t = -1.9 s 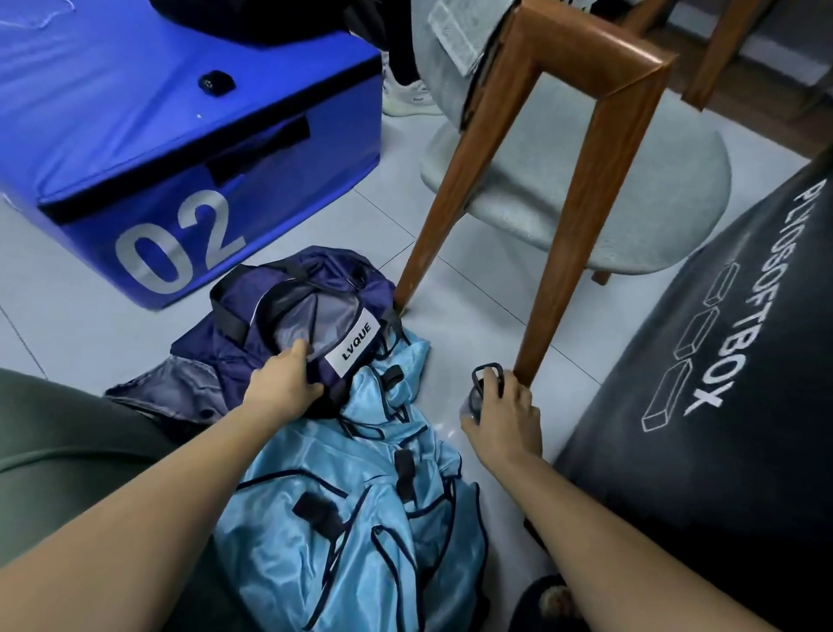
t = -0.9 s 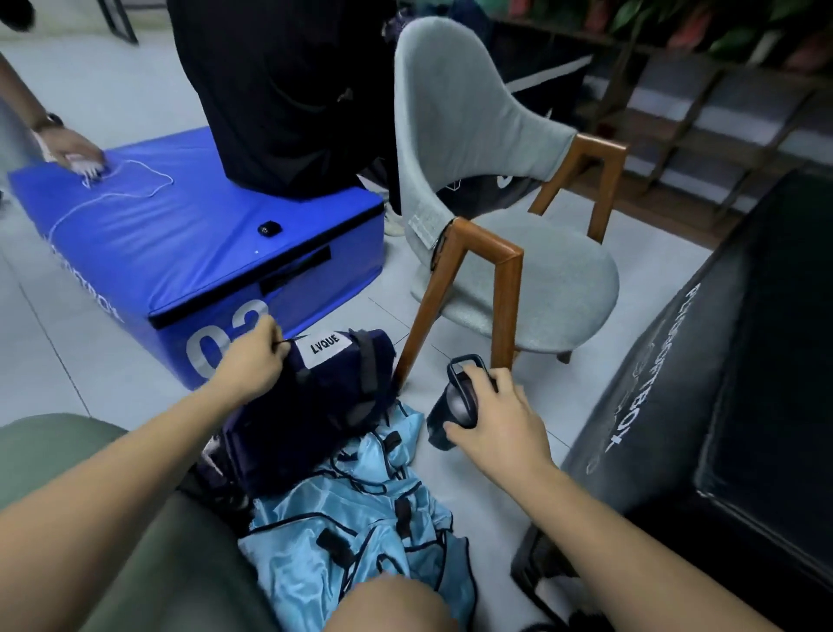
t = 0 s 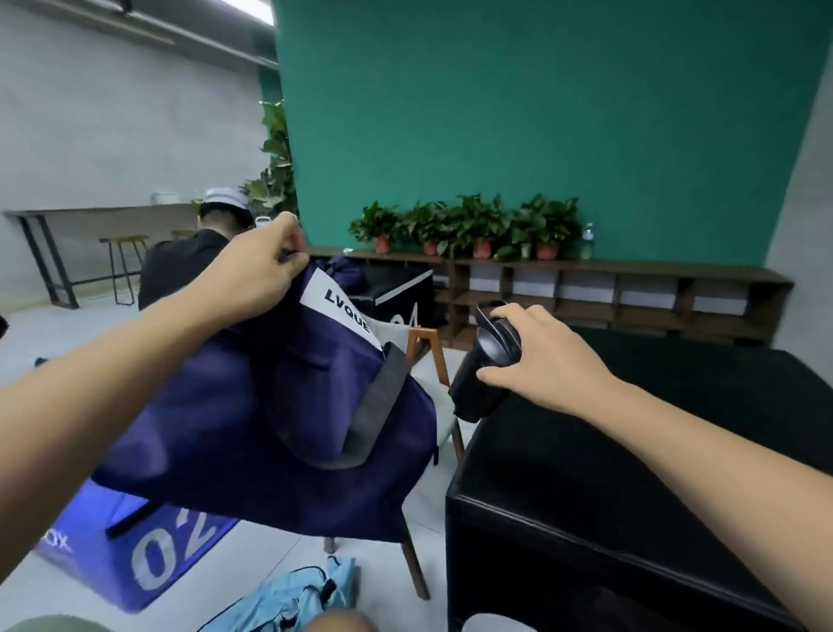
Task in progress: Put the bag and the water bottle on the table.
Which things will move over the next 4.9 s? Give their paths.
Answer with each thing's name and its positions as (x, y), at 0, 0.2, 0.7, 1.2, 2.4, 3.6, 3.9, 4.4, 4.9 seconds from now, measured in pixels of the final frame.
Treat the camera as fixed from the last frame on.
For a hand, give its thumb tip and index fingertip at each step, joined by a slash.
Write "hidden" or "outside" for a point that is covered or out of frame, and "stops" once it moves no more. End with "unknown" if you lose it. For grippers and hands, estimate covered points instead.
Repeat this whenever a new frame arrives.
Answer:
navy LVQUE duffel bag: (286, 417) (379, 383) (738, 363) outside outside outside outside outside outside
black water bottle: (483, 364) (582, 332) outside outside outside outside outside outside outside
left hand: (302, 254)/(298, 250) (377, 200)/(371, 195) (701, 176)/(695, 174) outside outside (783, 371)/(799, 367) (820, 397)/outside (801, 409)/(804, 388) (807, 409)/(795, 390)
right hand: (479, 370)/(490, 313) (570, 342)/(583, 278) outside outside outside outside outside outside (828, 358)/outside

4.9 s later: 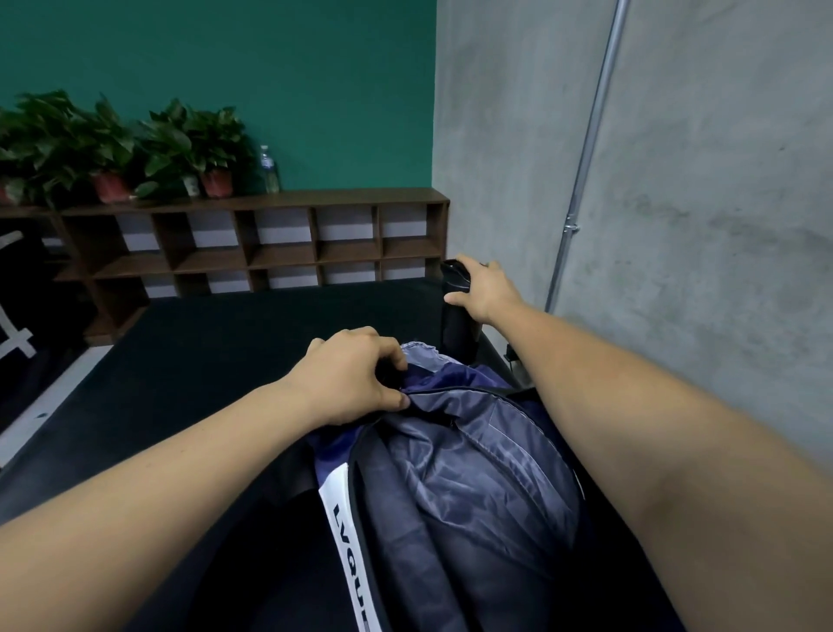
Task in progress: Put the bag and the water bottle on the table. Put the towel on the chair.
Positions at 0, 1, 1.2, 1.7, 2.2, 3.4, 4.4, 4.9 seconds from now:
navy LVQUE duffel bag: (462, 508) (451, 489) (451, 489) (451, 489) (525, 587) (505, 568) outside hidden
black water bottle: (458, 310) (446, 302) (439, 296) (438, 295) (438, 295) (438, 295) (438, 295) hidden
left hand: (412, 400)/(403, 368) (300, 372)/(332, 385) (296, 365)/(319, 381) (292, 379)/(305, 380) (456, 594)/(426, 577) (357, 537)/(353, 515) outside unknown
right hand: (447, 295)/(460, 257) (438, 339)/(455, 316) (431, 335)/(448, 321) (487, 367)/(531, 388) (569, 394)/(596, 422) (622, 349)/(624, 367) (295, 620)/(294, 527) unknown

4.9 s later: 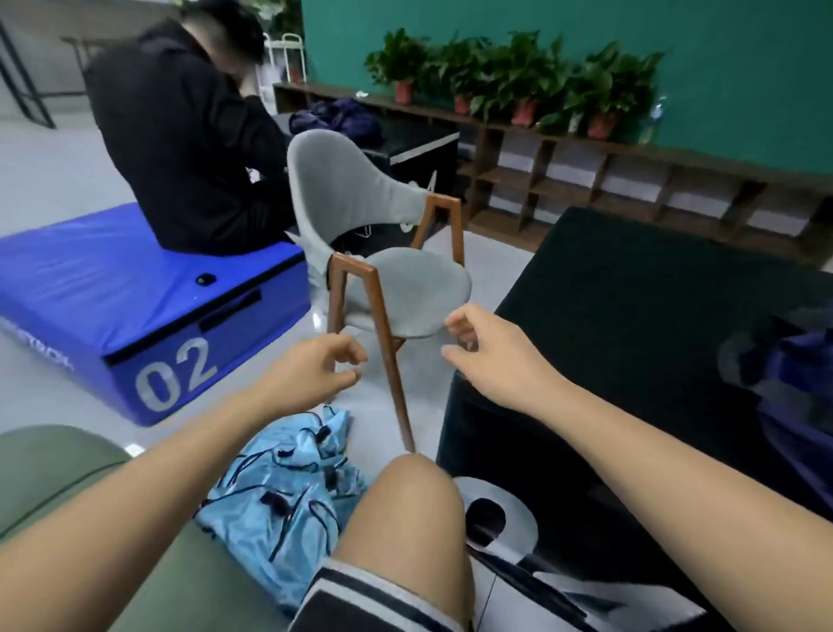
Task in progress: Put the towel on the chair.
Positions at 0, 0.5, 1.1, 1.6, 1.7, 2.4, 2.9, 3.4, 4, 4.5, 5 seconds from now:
bunch of light blue vests: (280, 502) (280, 502) (300, 534) (290, 514) (283, 497) (345, 292) (415, 209) (401, 297) (431, 297) stops
left hand: (355, 378)/(363, 367) (279, 486)/(280, 453) (281, 517)/(274, 485) (294, 464)/(300, 447) (287, 447)/(292, 428) (329, 244)/(343, 212) (406, 156)/(412, 132) (384, 229)/(375, 209) (326, 287)/(330, 279) (302, 423)/(299, 412) (281, 467)/(262, 447)
right hand: (446, 346)/(446, 326) (328, 477)/(338, 450) (320, 528)/(339, 492) (303, 483)/(305, 465) (296, 465)/(302, 445) (362, 260)/(364, 237) (426, 167)/(431, 150) (413, 244)/(426, 222) (343, 286)/(343, 281) (333, 465)/(346, 467) (337, 529)/(360, 522)

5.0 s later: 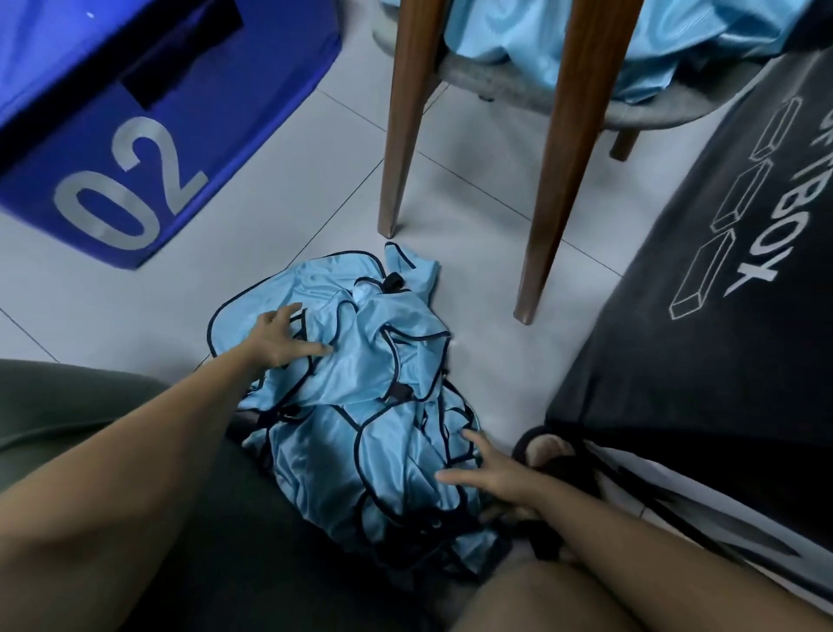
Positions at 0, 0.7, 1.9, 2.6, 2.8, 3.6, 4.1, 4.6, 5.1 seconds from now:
bunch of light blue vests: (358, 404) (395, 414) hidden hidden hidden hidden hidden hidden hidden
gray towel: hidden (268, 410) hidden hidden hidden (656, 134) (667, 150) (657, 171) hidden
left hand: (333, 354)/(300, 311) (414, 407)/(396, 410) unknown
right hand: (434, 471)/(457, 427) (393, 428)/(392, 428) unknown

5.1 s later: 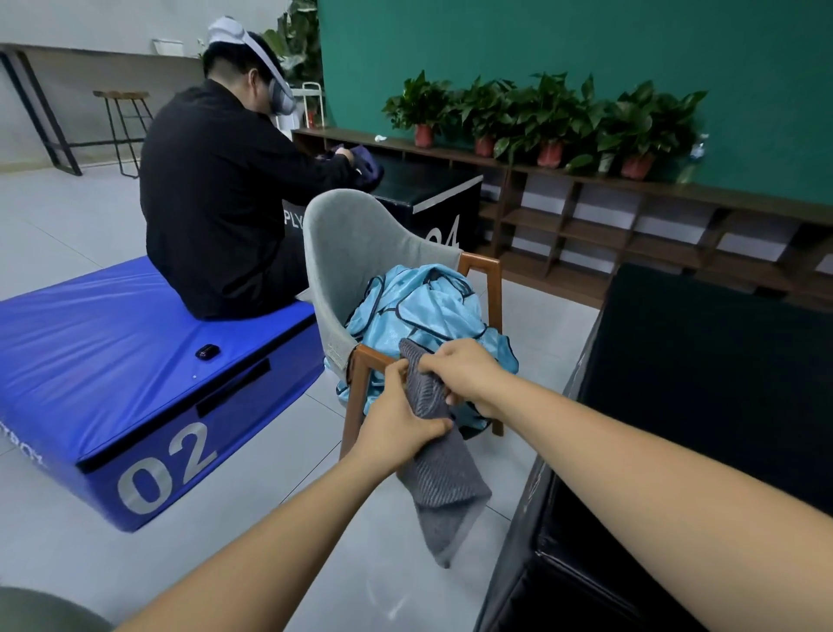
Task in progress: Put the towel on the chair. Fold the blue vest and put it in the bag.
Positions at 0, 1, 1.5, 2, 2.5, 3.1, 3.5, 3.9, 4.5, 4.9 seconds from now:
bunch of light blue vests: (423, 313) (423, 313) (423, 313) (423, 313) (473, 320) hidden hidden hidden hidden hidden
gray towel: (440, 463) (375, 392) (352, 292) (281, 336) (356, 398) (356, 438) stops
light blue vest with black trim: hidden hidden hidden hidden hidden (447, 348) (468, 323) (481, 284) (773, 551) outside
left hand: (452, 423)/(415, 368) (374, 351)/(382, 343) (348, 226)/(355, 215) (276, 295)/(271, 293) (412, 361)/(413, 340) (451, 358)/(457, 357) (485, 257)/(482, 262) (562, 97)/(556, 112) unknown
right hand: (423, 363)/(432, 372) (441, 355)/(426, 346) (450, 359)/(445, 358) (446, 372)/(435, 354) (489, 383)/(485, 365) (550, 419)/(537, 420) (540, 367)/(534, 351) (523, 329)/(544, 269) outside/(782, 312) unknown

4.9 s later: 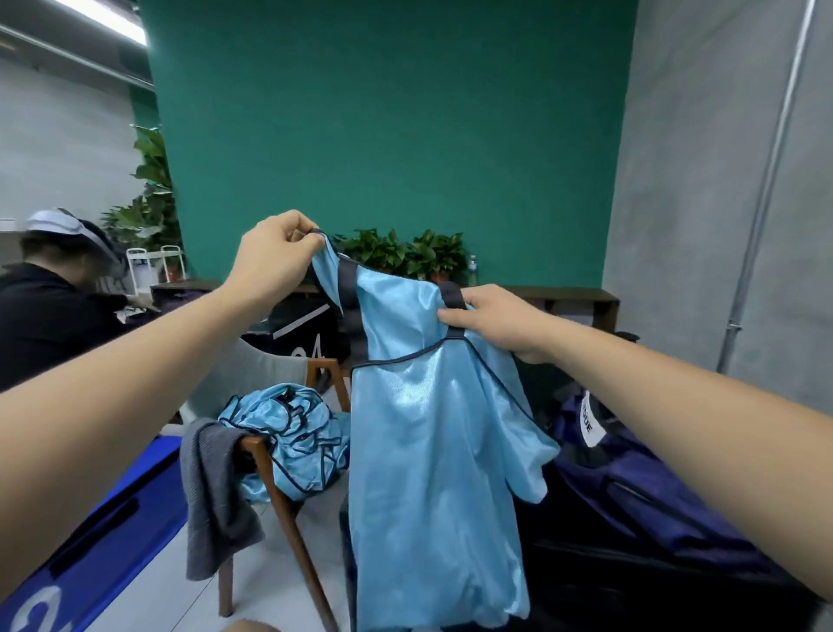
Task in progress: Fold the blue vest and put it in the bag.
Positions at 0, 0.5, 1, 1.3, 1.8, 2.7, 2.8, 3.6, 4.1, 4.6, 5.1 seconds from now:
light blue vest with black trim: (432, 450) (509, 431) (503, 444) (489, 490) (467, 501) (520, 559) (524, 550) (513, 556) (446, 537) (442, 525) (449, 531)
left hand: (317, 237)/(320, 243) (385, 327)/(374, 317) (526, 476)/(529, 456) (509, 374)/(502, 379) (475, 322)/(469, 335) (479, 508)/(479, 504) (485, 554)/(494, 550) (356, 489)/(342, 497) (296, 368)/(284, 364) (267, 261)/(271, 254) (217, 182)/(235, 173)
right hand: (437, 311)/(428, 314) (485, 279)/(502, 295) (489, 288)/(506, 289) (499, 341)/(506, 343) (491, 339)/(481, 383) (511, 319)/(511, 340) (518, 317)/(521, 340) (580, 296)/(580, 318) (613, 272)/(597, 287) (632, 252)/(620, 246) (740, 177)/(722, 201)

